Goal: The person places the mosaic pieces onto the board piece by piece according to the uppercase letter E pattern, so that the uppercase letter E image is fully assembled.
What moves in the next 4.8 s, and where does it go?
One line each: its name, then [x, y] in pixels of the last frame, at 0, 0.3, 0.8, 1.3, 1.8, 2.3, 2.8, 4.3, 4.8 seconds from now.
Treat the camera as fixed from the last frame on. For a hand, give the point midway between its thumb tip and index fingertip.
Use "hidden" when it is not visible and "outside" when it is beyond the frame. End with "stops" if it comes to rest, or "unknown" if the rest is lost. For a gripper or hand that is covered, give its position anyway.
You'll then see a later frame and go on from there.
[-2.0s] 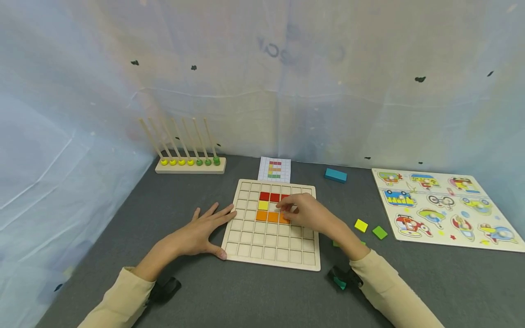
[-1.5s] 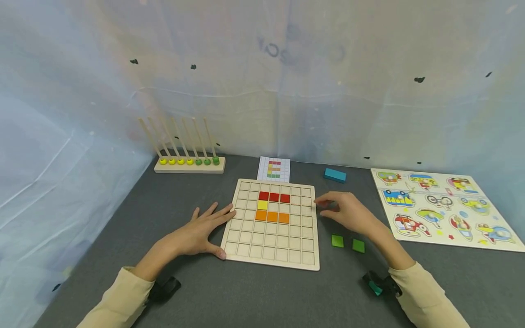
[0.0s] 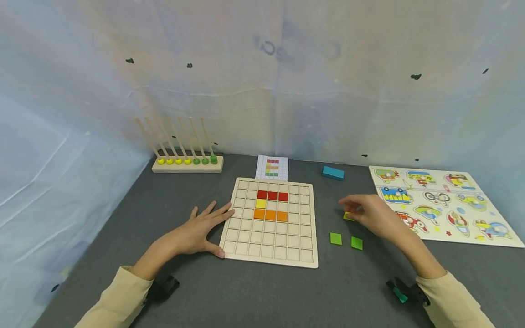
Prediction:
yellow square mosaic tile: [349, 216] [330, 211] [293, 216] [265, 220] [258, 226] stops
green square mosaic tile: [336, 239] [336, 239] [336, 239] [336, 239] [336, 239] [336, 239] [336, 239] [336, 240] [326, 231]
right hand: [341, 210] [322, 206] [283, 211] [255, 218] [248, 221] [248, 223] [255, 222] [326, 239] [317, 228]

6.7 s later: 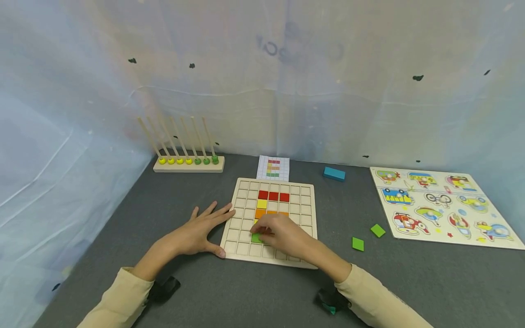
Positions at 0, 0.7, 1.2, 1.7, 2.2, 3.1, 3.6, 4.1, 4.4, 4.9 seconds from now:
green square mosaic tile: [358, 244] [358, 244] [358, 244] [357, 243] [345, 247] [294, 231] [271, 234] [269, 238] stops
right hand: [251, 237] [297, 234] [342, 235] [350, 242] [336, 240] [286, 227] [263, 230] [260, 234] [262, 233] [300, 222]

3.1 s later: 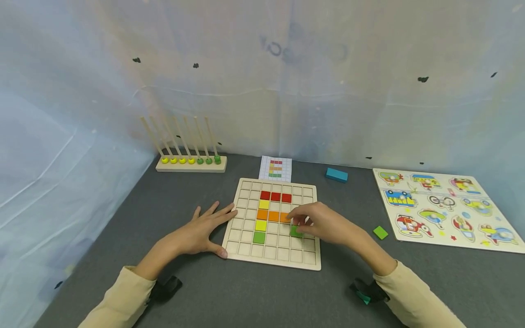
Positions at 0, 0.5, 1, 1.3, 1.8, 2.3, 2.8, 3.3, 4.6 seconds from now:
green square mosaic tile: [296, 231] [273, 235] [271, 239] stops
green square mosaic tile: [381, 232] [381, 232] [381, 232] [381, 232] [381, 232] [381, 232] [379, 231] [368, 234] [308, 228]
right hand: [288, 228] [265, 230] [262, 234] [264, 233] [303, 223] [365, 224] [373, 233] [360, 229] [303, 223]

